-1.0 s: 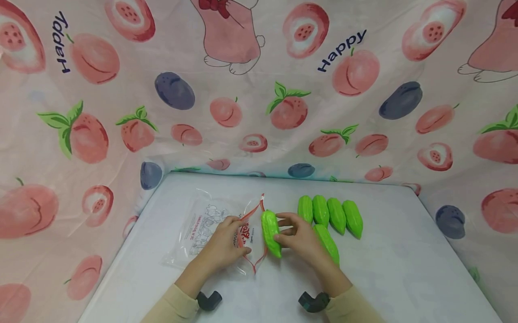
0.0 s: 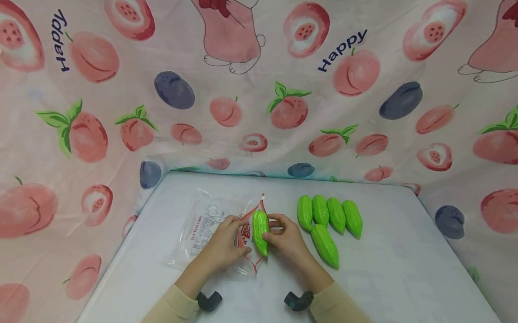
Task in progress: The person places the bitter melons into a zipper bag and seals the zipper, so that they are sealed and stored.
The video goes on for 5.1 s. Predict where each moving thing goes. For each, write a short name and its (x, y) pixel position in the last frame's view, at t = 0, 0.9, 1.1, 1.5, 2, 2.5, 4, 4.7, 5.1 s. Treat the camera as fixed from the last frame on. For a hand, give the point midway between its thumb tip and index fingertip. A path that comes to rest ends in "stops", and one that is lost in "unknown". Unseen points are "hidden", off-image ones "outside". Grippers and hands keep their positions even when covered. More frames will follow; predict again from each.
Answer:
green bitter melon: (261, 232) (259, 234) (259, 234) (257, 235) (252, 236) (249, 239) stops
right hand: (265, 226) (264, 227) (263, 228) (262, 227) (261, 230) (261, 233) (276, 230) (291, 228) (299, 227)

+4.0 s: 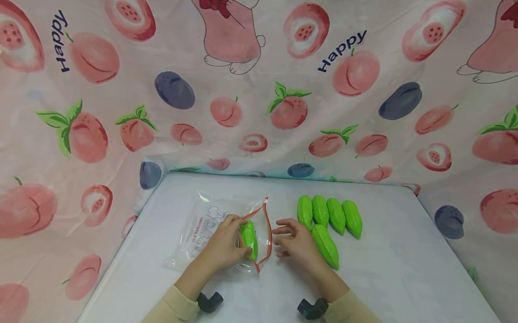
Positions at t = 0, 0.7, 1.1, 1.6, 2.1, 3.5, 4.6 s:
right hand: (277, 230) (291, 228) (299, 227) (313, 227) (324, 228) (330, 235) (328, 239)

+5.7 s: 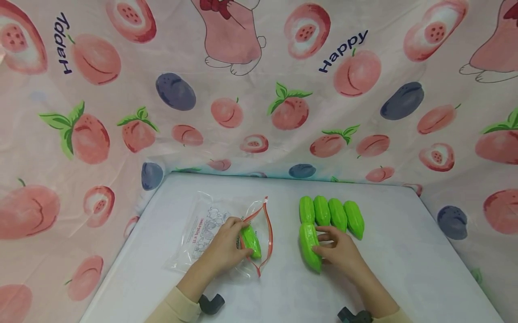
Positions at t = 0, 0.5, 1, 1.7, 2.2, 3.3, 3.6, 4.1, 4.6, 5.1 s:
green bitter melon: (310, 247) (300, 245) (286, 243) (275, 240) (269, 236) (261, 237) (258, 237) (253, 239) stops
right hand: (314, 238) (303, 236) (290, 234) (278, 230) (273, 227) (266, 229) (268, 230) (267, 234) stops

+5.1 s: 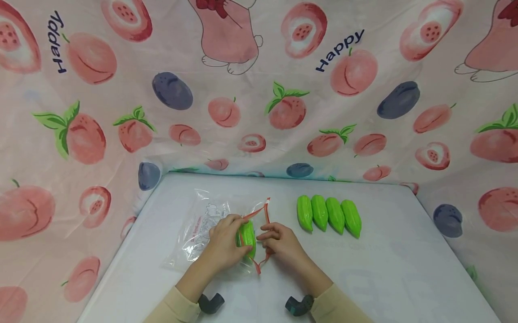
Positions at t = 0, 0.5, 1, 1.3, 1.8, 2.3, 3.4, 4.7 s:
right hand: (263, 235) (270, 233) (278, 231) (283, 230) (295, 228) (303, 224) (336, 210) (357, 206)

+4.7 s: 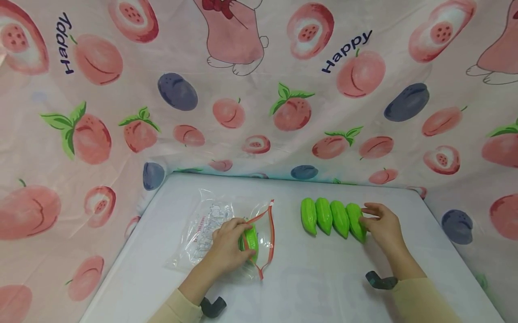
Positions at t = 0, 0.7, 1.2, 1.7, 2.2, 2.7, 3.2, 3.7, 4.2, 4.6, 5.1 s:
green bitter melon: (356, 222) (356, 222) (356, 222) (356, 223) (357, 226) (358, 229) (358, 231) (351, 232) (337, 233) (324, 236) (311, 241)
right hand: (363, 209) (364, 211) (363, 215) (362, 216) (363, 218) (366, 220) (365, 222) (357, 223) (342, 224) (329, 228) (316, 232)

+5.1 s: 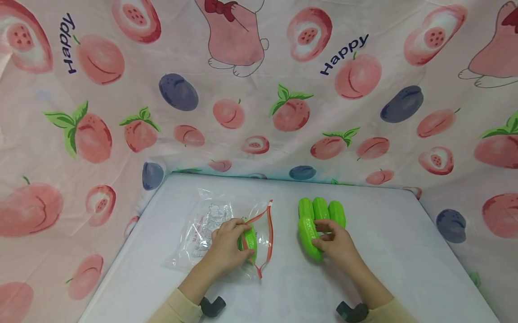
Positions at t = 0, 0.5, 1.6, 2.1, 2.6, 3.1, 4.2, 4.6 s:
green bitter melon: (310, 239) (300, 238) (279, 242) (271, 243) (266, 241) (264, 239) (257, 240) (253, 241)
right hand: (314, 231) (305, 231) (283, 234) (274, 234) (271, 232) (268, 230) (266, 233) (266, 234)

